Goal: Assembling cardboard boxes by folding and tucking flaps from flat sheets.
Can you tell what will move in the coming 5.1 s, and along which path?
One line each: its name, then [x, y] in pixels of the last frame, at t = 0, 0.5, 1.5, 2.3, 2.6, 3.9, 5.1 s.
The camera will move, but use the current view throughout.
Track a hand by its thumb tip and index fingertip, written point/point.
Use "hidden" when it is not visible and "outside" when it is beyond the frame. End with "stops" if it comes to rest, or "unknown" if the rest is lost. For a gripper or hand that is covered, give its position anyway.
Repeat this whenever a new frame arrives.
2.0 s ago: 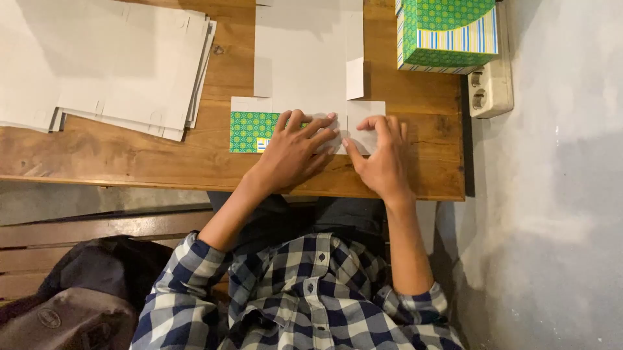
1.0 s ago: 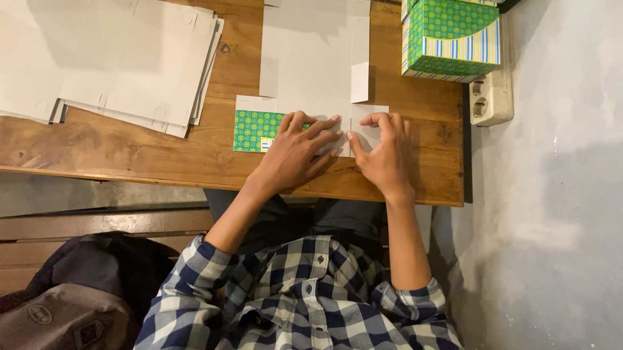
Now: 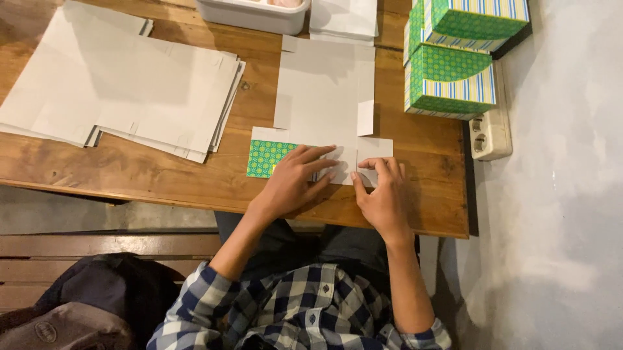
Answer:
left hand: [332, 175]/[337, 165] [282, 176]/[263, 139] [313, 183]/[306, 147] [289, 148]/[293, 130] [289, 148]/[293, 127] [288, 146]/[291, 121] [288, 150]/[287, 130]
right hand: [354, 173]/[361, 169] [330, 174]/[318, 157] [308, 196]/[314, 169] [322, 192]/[312, 157] stops

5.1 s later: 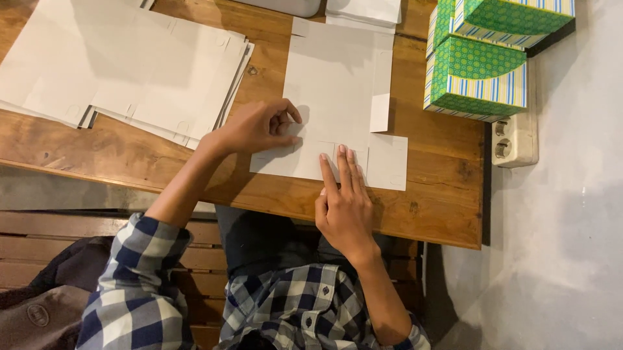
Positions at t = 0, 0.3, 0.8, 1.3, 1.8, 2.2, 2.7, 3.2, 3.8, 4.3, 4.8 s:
white box blank with green printed side: [336, 101] [335, 101] [336, 101] [337, 100] [336, 100] [337, 105] [334, 105] [332, 106] [332, 108] [324, 119] [320, 124]
left hand: [295, 145]/[295, 123] [290, 150]/[299, 121] [289, 180]/[300, 125] [291, 150]/[301, 119] [285, 147]/[300, 119] [329, 197]/[303, 130] [298, 184]/[296, 141] [276, 188]/[285, 142] [270, 187]/[292, 185] [287, 195]/[319, 189] [287, 204]/[321, 198]
right hand: [328, 192]/[321, 154] [328, 192]/[321, 156] [329, 192]/[322, 155] [328, 192]/[321, 156] [329, 191]/[320, 156] [346, 174]/[361, 148] [345, 176]/[363, 147] [351, 180]/[368, 155] [404, 185]/[392, 184] [371, 164]/[373, 129] [373, 156]/[374, 137]

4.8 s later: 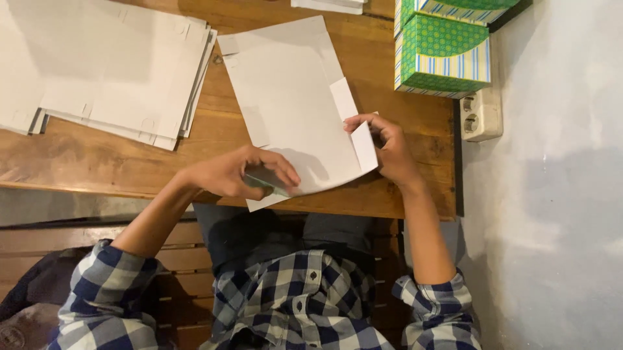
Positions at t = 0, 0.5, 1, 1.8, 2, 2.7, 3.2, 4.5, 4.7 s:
white box blank with green printed side: [293, 112] [292, 112] [302, 113] [297, 121] [293, 121] [291, 123] [295, 125] stops
left hand: [267, 196]/[301, 186] [289, 179]/[317, 154] [295, 182]/[314, 166] [330, 182]/[334, 172] [335, 178]/[340, 172] [341, 179]/[344, 176] [342, 165]/[346, 162] [359, 163]/[362, 158] [358, 160]/[371, 159]
right hand: [349, 140]/[349, 121] [349, 135]/[344, 129] [422, 172]/[422, 158] [375, 176]/[376, 147] [382, 172]/[378, 142] [384, 167]/[384, 136] [387, 173]/[400, 144] [376, 184]/[370, 195] [376, 184]/[368, 187]

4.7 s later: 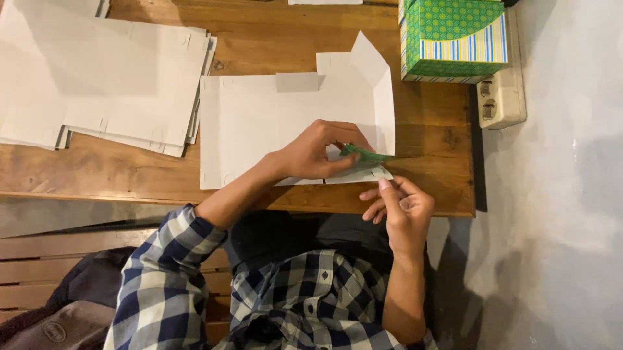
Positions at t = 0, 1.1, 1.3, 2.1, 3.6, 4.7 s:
white box blank with green printed side: [295, 121] [296, 121] [298, 123] [305, 126] [304, 126] [310, 125]
left hand: [360, 157]/[373, 155] [369, 149]/[378, 152] [370, 152]/[379, 156] [373, 160]/[384, 162] [366, 165]/[375, 161] [371, 169]/[381, 165]

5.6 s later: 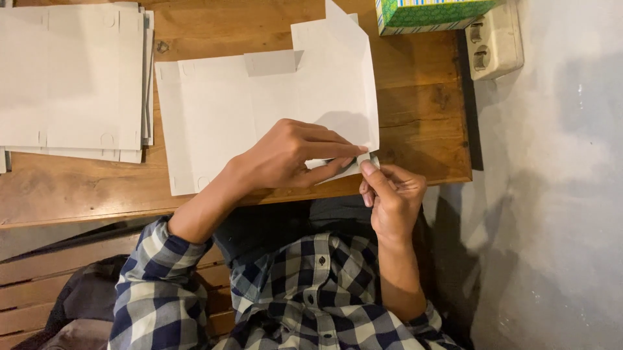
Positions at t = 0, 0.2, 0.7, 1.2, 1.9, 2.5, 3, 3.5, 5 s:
left hand: [348, 160]/[360, 156] [343, 156]/[357, 153] [343, 159]/[359, 157] [338, 179]/[359, 160] [335, 164]/[355, 158] [341, 164]/[361, 161] [343, 182]/[357, 170] [348, 193]/[362, 167] [349, 195]/[363, 160]
right hand: [364, 165]/[361, 172] [358, 168]/[358, 167] [359, 173]/[358, 176] [364, 172]/[363, 175] [364, 172]/[360, 169] [365, 172]/[364, 174] [364, 174]/[363, 173] [362, 169]/[362, 176] [362, 165]/[378, 163]

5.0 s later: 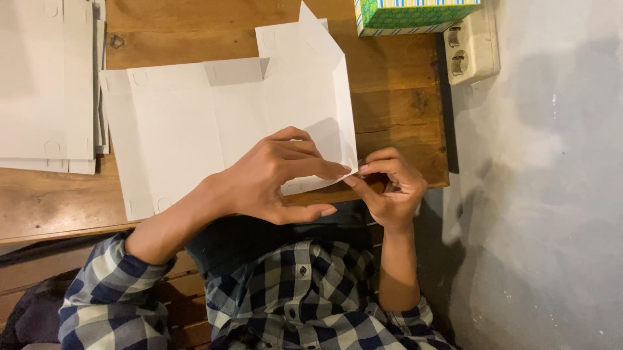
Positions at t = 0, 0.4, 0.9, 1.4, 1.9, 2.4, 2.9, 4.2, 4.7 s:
white box blank with green printed side: [240, 121] [240, 119] [240, 122] [238, 122] [238, 124] [239, 126] [242, 129] stops
left hand: [332, 212]/[346, 174] [334, 209]/[345, 159] [339, 190]/[349, 162] [336, 169]/[342, 168] [336, 174]/[343, 169] [338, 178]/[351, 172] [337, 177]/[348, 170] [338, 186]/[349, 175] [354, 211]/[365, 194]
right hand: [344, 176]/[360, 174] [349, 167]/[365, 168] [346, 160]/[363, 165] [347, 162]/[364, 159] [351, 164]/[365, 155] [337, 169]/[335, 193] [344, 176]/[334, 188] [353, 186]/[342, 197] [360, 213]/[365, 234]

